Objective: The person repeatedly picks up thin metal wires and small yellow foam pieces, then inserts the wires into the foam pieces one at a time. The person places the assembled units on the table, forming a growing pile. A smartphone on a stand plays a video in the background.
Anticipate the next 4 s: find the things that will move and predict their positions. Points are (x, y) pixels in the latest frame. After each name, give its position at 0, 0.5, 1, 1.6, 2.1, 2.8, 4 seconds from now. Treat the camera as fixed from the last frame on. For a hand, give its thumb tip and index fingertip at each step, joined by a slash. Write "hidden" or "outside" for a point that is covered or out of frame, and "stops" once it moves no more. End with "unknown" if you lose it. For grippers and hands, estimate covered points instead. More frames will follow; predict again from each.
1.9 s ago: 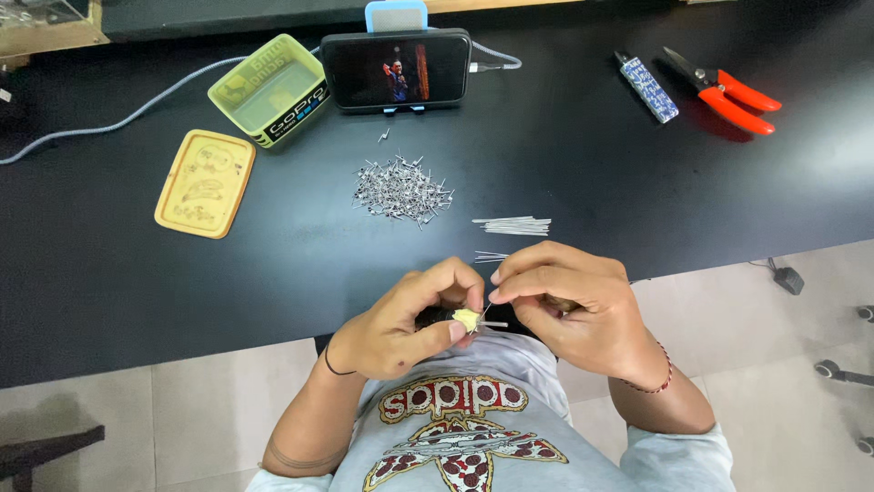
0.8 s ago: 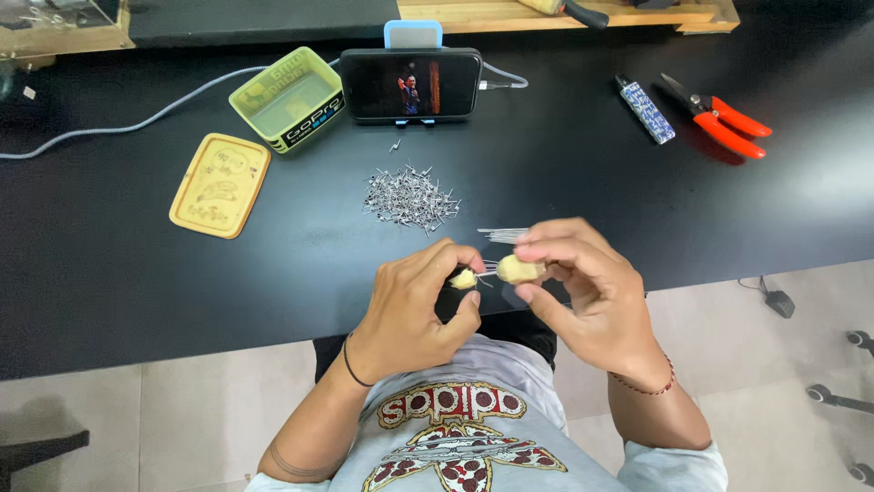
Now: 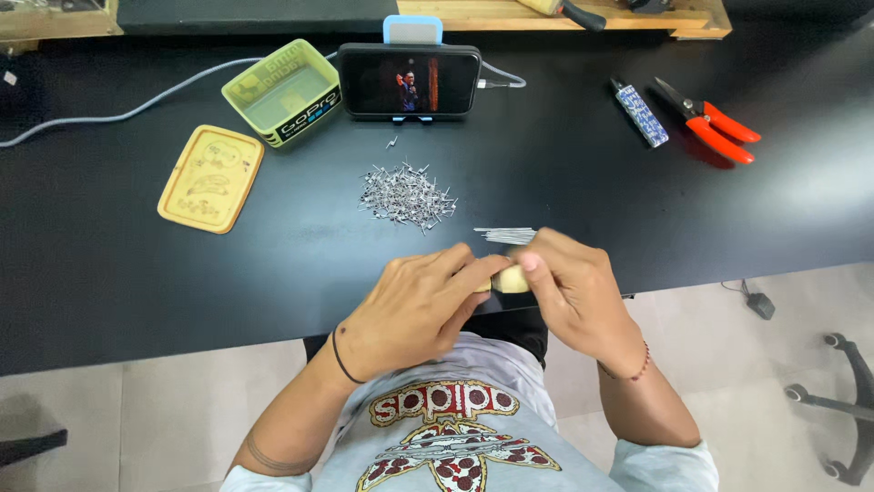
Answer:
black-handled mandrel tool with yellow tip: (482, 286) (477, 280) (474, 276) (467, 269) (414, 206) (475, 318) (465, 275)
wooden winding tool with yellow tip: (513, 279) (506, 274) (503, 269) (503, 261) (525, 276) (563, 301) (512, 265)
thin metal wire: hidden hidden hidden hidden hidden (495, 310) (487, 276)
left hand: (476, 292)/(500, 270) (472, 288)/(497, 265) (468, 280)/(492, 264) (466, 282)/(462, 263) (390, 221)/(401, 200) (480, 326)/(486, 310) (478, 288)/(482, 267)
right hand: (528, 247)/(522, 284) (521, 247)/(499, 252) (513, 261)/(509, 248) (511, 268)/(508, 244) (524, 268)/(521, 269) (520, 283)/(500, 293) (520, 281)/(519, 254)

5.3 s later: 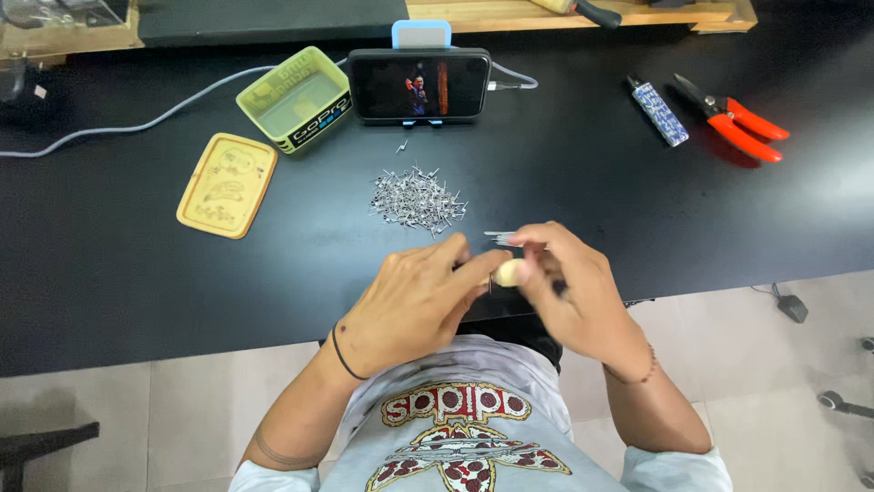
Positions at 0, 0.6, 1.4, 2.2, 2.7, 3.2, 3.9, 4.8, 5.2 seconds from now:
black-handled mandrel tool with yellow tip: (483, 280) (474, 272) (394, 216) (479, 329) (469, 290) (466, 279) (484, 287) (477, 281) (476, 275)
wooden winding tool with yellow tip: (511, 273) (506, 267) hidden (573, 315) (561, 314) (529, 269) (516, 281) (509, 275) (510, 268)
thin metal wire: hidden hidden hidden (499, 319) (491, 291) (490, 283) (497, 259) (491, 275) (490, 276)
left hand: (478, 288)/(501, 267) (475, 279)/(482, 271) (423, 255)/(385, 211) (486, 335)/(494, 323) (480, 298)/(490, 283) (480, 292)/(485, 273) (488, 300)/(494, 271) (481, 289)/(491, 265) (479, 280)/(485, 266)
right hand: (522, 261)/(511, 246) (513, 281)/(514, 263) (533, 282)/(528, 265) (528, 293)/(507, 307) (514, 305)/(496, 306) (533, 284)/(537, 259) (527, 263)/(540, 290) (517, 268)/(518, 276) (518, 273)/(520, 260)

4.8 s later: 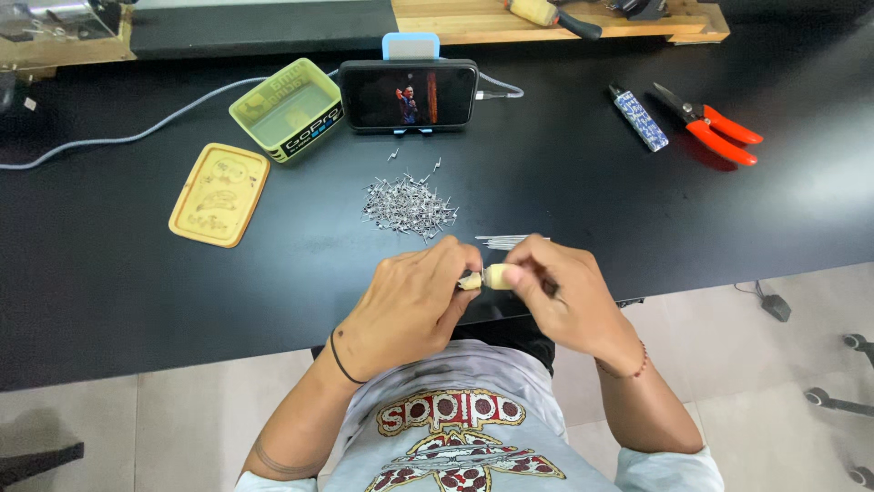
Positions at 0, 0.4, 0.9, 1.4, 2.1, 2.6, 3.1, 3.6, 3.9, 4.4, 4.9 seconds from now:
black-handled mandrel tool with yellow tip: (468, 282) (468, 276) (447, 257) (405, 230) (421, 261) (473, 328) (466, 294) (463, 284) (470, 286) stops
wooden winding tool with yellow tip: (500, 276) (501, 269) (525, 248) (538, 263) (556, 283) (562, 315) (555, 315) (520, 274) (504, 280) stops
thin metal wire: hidden hidden hidden hidden (505, 258) (496, 320) (487, 294) (485, 287) (491, 293) (492, 263) (487, 260)
left hand: (472, 290)/(482, 266) (471, 281)/(476, 267) (452, 275)/(444, 238) (441, 259)/(402, 211) (449, 280)/(423, 249) (477, 335)/(482, 322) (479, 301)/(488, 286) (478, 297)/(481, 278) (481, 296)/(487, 283) (486, 303)/(491, 275) (477, 293)/(482, 278)
right hand: (507, 269)/(509, 276) (509, 274)/(510, 261) (535, 251)/(519, 235) (522, 279)/(526, 282) (523, 273)/(523, 271) (523, 300)/(501, 309) (507, 308)/(493, 307) (519, 291)/(528, 266) (514, 289)/(509, 275) (525, 261)/(533, 301) (518, 264)/(525, 291)

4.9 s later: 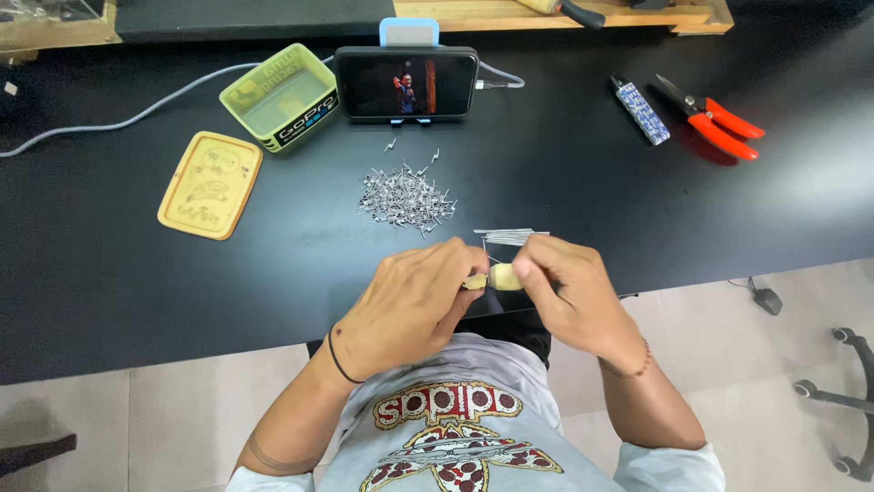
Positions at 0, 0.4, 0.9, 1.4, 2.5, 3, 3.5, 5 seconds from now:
black-handled mandrel tool with yellow tip: (474, 282) (470, 277) (470, 273) (432, 241) (469, 326) (465, 294) (458, 279) (464, 278)
wooden winding tool with yellow tip: (505, 276) (501, 273) (503, 268) (538, 245) (556, 310) (547, 311) (519, 270) (496, 273)
thin metal wire: (486, 254) (483, 273) (485, 267) hidden hidden hidden hidden hidden
thin metal wire: (497, 260) (497, 260) (497, 260) (497, 260) (495, 315) (488, 292) (483, 282) (475, 285)
left hand: (476, 287)/(482, 273) (472, 284)/(479, 263) (475, 275)/(477, 258) (450, 269)/(427, 220) (478, 334)/(484, 317) (472, 306)/(481, 288) (472, 290)/(477, 273) (468, 284)/(476, 270)
right hand: (518, 258)/(525, 285) (512, 265)/(510, 270) (512, 251)/(513, 276) (543, 254)/(522, 234) (512, 297)/(498, 305) (509, 303)/(493, 305) (518, 287)/(529, 262) (503, 288)/(505, 268)

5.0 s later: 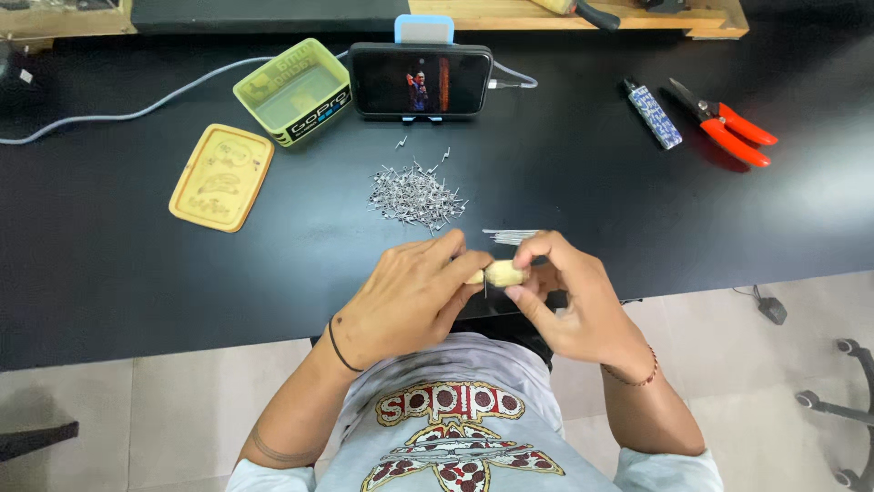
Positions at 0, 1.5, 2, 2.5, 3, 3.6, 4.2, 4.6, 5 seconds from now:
black-handled mandrel tool with yellow tip: (474, 277) hidden (429, 222) (452, 264) (490, 316) (471, 271) (481, 272) (499, 289) (490, 279)
wooden winding tool with yellow tip: (505, 273) hidden hidden (587, 273) (580, 306) (533, 286) (515, 268) (527, 283) (519, 276)
thin metal wire: hidden hidden hidden hidden (509, 310) (496, 279) (500, 285) hidden hidden
left hand: (478, 284)/(486, 270) (417, 244)/(388, 180) (458, 248)/(428, 213) (469, 277)/(461, 244) (496, 322)/(502, 309) (490, 285)/(494, 264) (495, 286)/(497, 268) (489, 296)/(517, 268) (488, 284)/(499, 267)
right hand: (512, 288)/(515, 268) (537, 245)/(529, 236) (533, 248)/(525, 246) (542, 258)/(530, 258) (534, 285)/(517, 298) (544, 282)/(530, 270) (520, 280)/(523, 262) (545, 248)/(541, 298) (532, 245)/(534, 290)

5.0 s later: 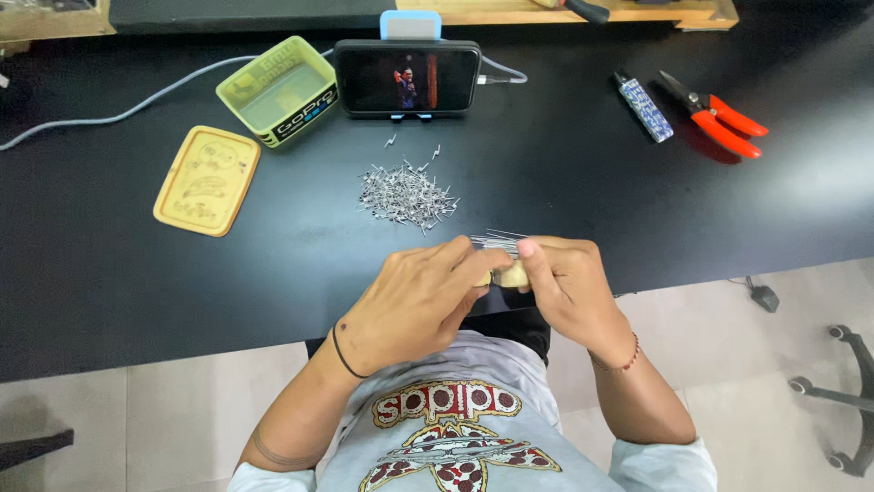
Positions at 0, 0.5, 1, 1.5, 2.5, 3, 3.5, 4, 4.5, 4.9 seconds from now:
black-handled mandrel tool with yellow tip: (482, 279) (482, 276) (475, 268) (462, 264) (433, 253) (478, 325) (478, 306) (463, 279) (474, 279) (482, 284)
wooden winding tool with yellow tip: (512, 275) (512, 270) (508, 263) (567, 256) (559, 276) (569, 316) (569, 307) (527, 265) (507, 275) (511, 280)
thin metal wire: hidden hidden hidden hidden (510, 254) (499, 316) (497, 303) (490, 284) (497, 289) (492, 254)
left hand: (481, 284)/(492, 267) (475, 285)/(503, 259) (476, 273)/(474, 262) (399, 234)/(412, 209) (442, 267)/(430, 244) (484, 330)/(489, 316) (482, 313)/(493, 295) (482, 291)/(486, 272) (488, 292)/(492, 273) (483, 298)/(488, 266)
right hand: (524, 244)/(528, 288) (525, 237)/(525, 289) (523, 237)/(516, 280) (540, 247)/(523, 237) (526, 265)/(527, 267) (523, 297)/(505, 309) (522, 291)/(501, 295) (536, 280)/(537, 267) (522, 281)/(518, 280) (521, 267)/(531, 285)

